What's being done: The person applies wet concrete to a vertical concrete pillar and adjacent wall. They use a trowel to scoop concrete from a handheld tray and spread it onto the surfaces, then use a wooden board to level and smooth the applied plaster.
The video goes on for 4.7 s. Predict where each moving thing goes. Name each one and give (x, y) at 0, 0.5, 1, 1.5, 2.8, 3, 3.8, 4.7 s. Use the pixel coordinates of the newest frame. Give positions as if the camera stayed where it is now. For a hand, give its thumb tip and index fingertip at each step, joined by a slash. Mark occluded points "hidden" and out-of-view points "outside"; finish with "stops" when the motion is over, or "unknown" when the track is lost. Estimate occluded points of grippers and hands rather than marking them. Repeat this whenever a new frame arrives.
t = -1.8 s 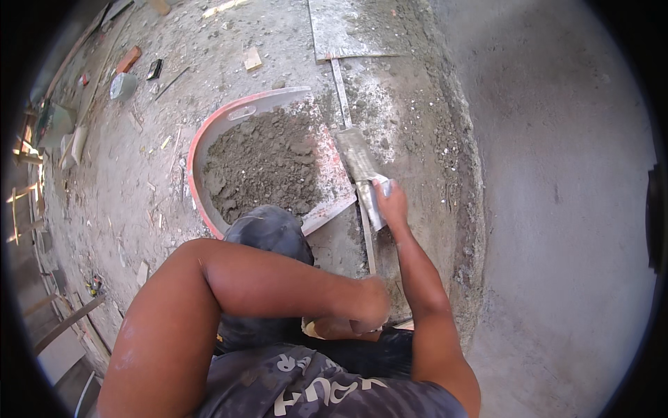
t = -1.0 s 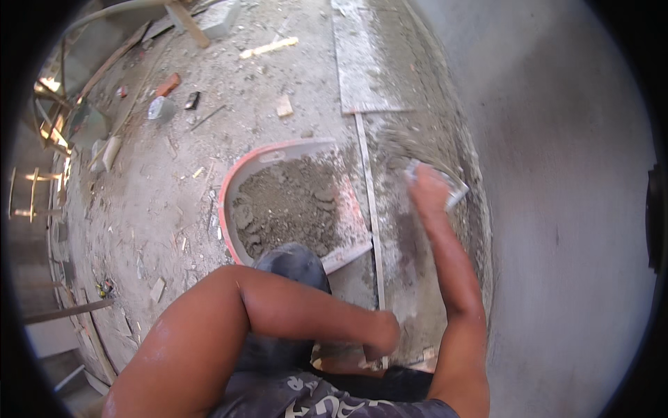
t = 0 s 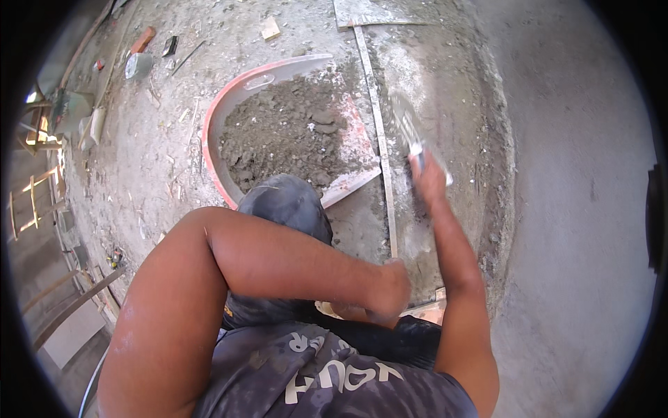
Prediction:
metal plastering trowel: (416, 141) (355, 136) (402, 92) (450, 100) (467, 274) (479, 268) (588, 192) (209, 386)
left hand: (372, 307)/(374, 303) (376, 314)/(378, 307) (367, 312)/(372, 305) (396, 328)/(374, 296) (338, 371)/(335, 362) (308, 383)/(307, 374) unknown
right hand: (412, 156)/(422, 148) (365, 155)/(380, 152) (390, 97)/(404, 97) (442, 101)/(457, 105) (451, 297)/(468, 284) (453, 385)/(458, 380) (574, 291)/(572, 278) (127, 368)/(149, 384)

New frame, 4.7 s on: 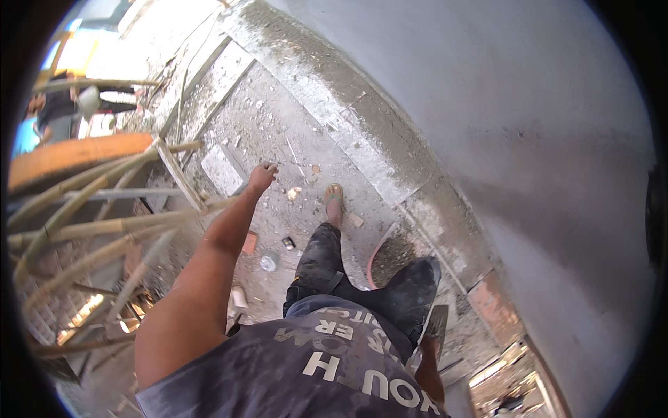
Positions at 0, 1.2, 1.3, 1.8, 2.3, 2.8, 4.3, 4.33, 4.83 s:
metal plastering trowel: (437, 327) (411, 199) (410, 197) (398, 184) (415, 294) (412, 295) (345, 231) (346, 231) (391, 211)
pink plastic scoop tray: (395, 258) (395, 258) (395, 258) (395, 258) (395, 258) (390, 267) (309, 200) (312, 200) (306, 195)
left hand: (275, 170)/(277, 174) (332, 224)/(332, 220) (334, 225)/(334, 222) (327, 216)/(326, 213) (368, 251)/(365, 246) (374, 249)/(372, 243) (300, 163)/(295, 166) (302, 162)/(296, 165) (267, 181)/(267, 174)
right hand: (426, 336)/(427, 339) (403, 194)/(400, 203) (401, 194)/(398, 203) (385, 180)/(384, 187) (400, 287)/(402, 294) (398, 289)/(400, 293) (329, 223)/(330, 233) (330, 223)/(331, 232) (388, 211)/(383, 218)

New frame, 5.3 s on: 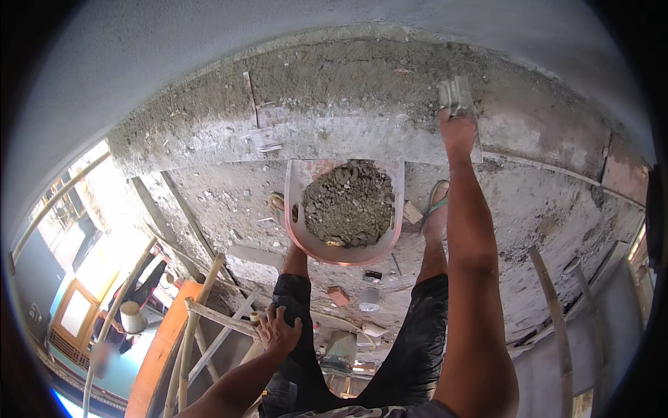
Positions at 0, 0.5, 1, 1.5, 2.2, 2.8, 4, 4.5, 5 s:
metal plastering trowel: (458, 108) (444, 93) (432, 98) (368, 108) (296, 116) (292, 100) (331, 50) (256, 66) (280, 95)
left hand: (299, 321)/(283, 307) (295, 315)/(279, 300) (289, 316)/(274, 302) (286, 316)/(273, 300) (284, 317)/(271, 302) (278, 314)/(267, 299) stops
right hand: (445, 111)/(452, 121) (431, 99)/(426, 111) (419, 119)/(428, 128) (360, 120)/(373, 134) (301, 128)/(311, 134) (280, 103)/(280, 124) (326, 68)/(343, 64) (258, 80)/(275, 76) (287, 101)/(296, 96)

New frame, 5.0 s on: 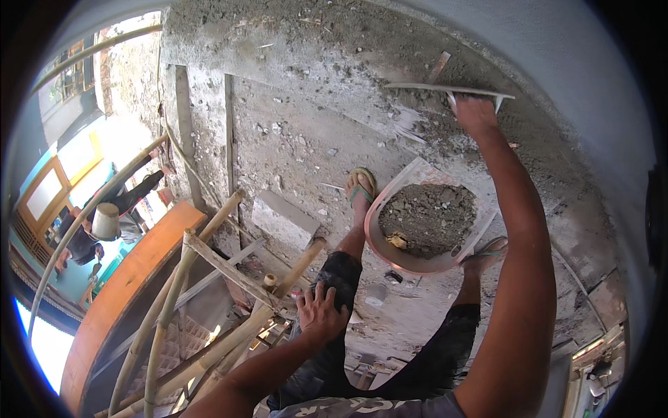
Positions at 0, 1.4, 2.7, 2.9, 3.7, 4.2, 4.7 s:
metal plastering trowel: (451, 92) (516, 198) (489, 95) (468, 157) (476, 257) (463, 269) (495, 252)
left hand: (344, 307)/(333, 288) (355, 312)/(343, 293) (355, 312)/(343, 293) (352, 311)/(339, 292) (349, 211)/(348, 216) (377, 106)/(374, 117) (382, 110)/(371, 118)
right hand: (457, 105)/(463, 105) (513, 201)/(511, 209) (484, 102)/(492, 107) (467, 161)/(475, 154) (456, 265)/(454, 270) (452, 277)/(446, 283) (500, 238)/(494, 243)

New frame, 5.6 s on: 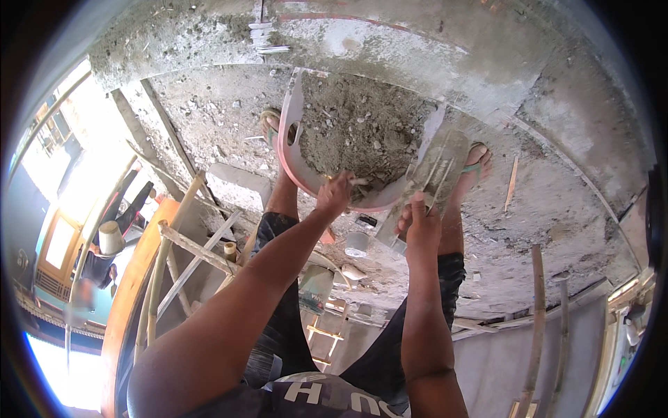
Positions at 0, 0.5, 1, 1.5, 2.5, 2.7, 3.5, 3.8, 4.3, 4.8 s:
metal plastering trowel: (431, 185) (480, 184) (465, 157) (414, 139) (266, 85) (291, 30) (248, 1) outside outside outside
pink plastic scoop tray: (357, 138) (357, 138) (369, 136) (322, 162) (205, 121) stops
left hand: (351, 179)/(348, 174) (390, 150)/(387, 132) (305, 128)/(296, 123) (269, 185)/(276, 188) (188, 144)/(191, 140) (208, 201)/(214, 193) (260, 142)/(262, 131) (211, 237)/(213, 220) (214, 244)/(216, 233) (144, 45)/(137, 36)
right hand: (420, 194)/(413, 206) (440, 189)/(456, 190) (435, 157)/(438, 161) (372, 162)/(400, 166) (249, 110)/(283, 100) (274, 53)/(311, 47) (226, 30)/(242, 34) (223, 21)/(233, 27) outside outside

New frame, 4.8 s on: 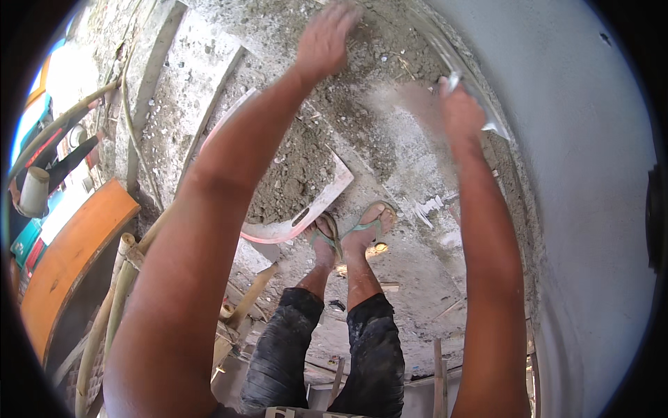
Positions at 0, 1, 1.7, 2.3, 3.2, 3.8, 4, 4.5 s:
metal plastering trowel: (464, 84) (483, 212) (454, 101) (364, 75) (362, 240) (187, 16) outside (312, 50)
short wooden board: hidden (336, 114) (230, 222) (245, 194) (65, 313) (187, 196) (203, 203) (189, 225)
left hand: (359, 47)/(371, 28) (356, 115)/(355, 118) (236, 220)/(240, 220) (251, 203)/(239, 188) (76, 325)/(58, 296) (204, 203)/(207, 203) (219, 217)/(225, 212) (185, 240)/(195, 240)
right hand: (454, 95)/(464, 108) (453, 203)/(456, 214) (416, 112)/(424, 122) (355, 85)/(375, 85) (355, 262)/(380, 256) (190, 15)/(217, 9) outside (302, 44)/(335, 64)

